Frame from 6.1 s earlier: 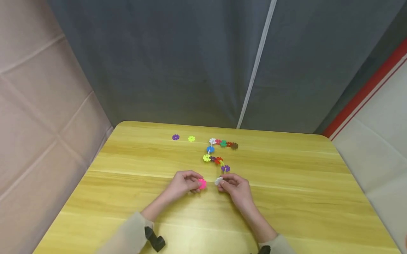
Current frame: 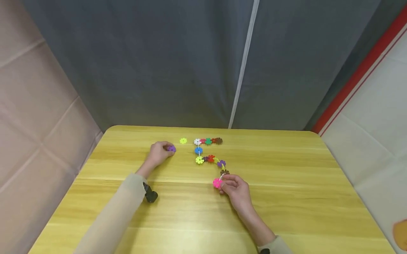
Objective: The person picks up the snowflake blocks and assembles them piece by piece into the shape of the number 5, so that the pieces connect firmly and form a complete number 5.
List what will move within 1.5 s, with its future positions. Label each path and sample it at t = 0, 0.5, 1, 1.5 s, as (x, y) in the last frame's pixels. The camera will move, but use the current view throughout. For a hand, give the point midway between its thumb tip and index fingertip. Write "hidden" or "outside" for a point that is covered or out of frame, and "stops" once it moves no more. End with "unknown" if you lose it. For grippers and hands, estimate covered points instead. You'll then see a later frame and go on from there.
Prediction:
purple snowflake block: (172, 149) (191, 172) (208, 184) (211, 183)
left hand: (172, 150) (190, 174) (207, 187) (211, 187)

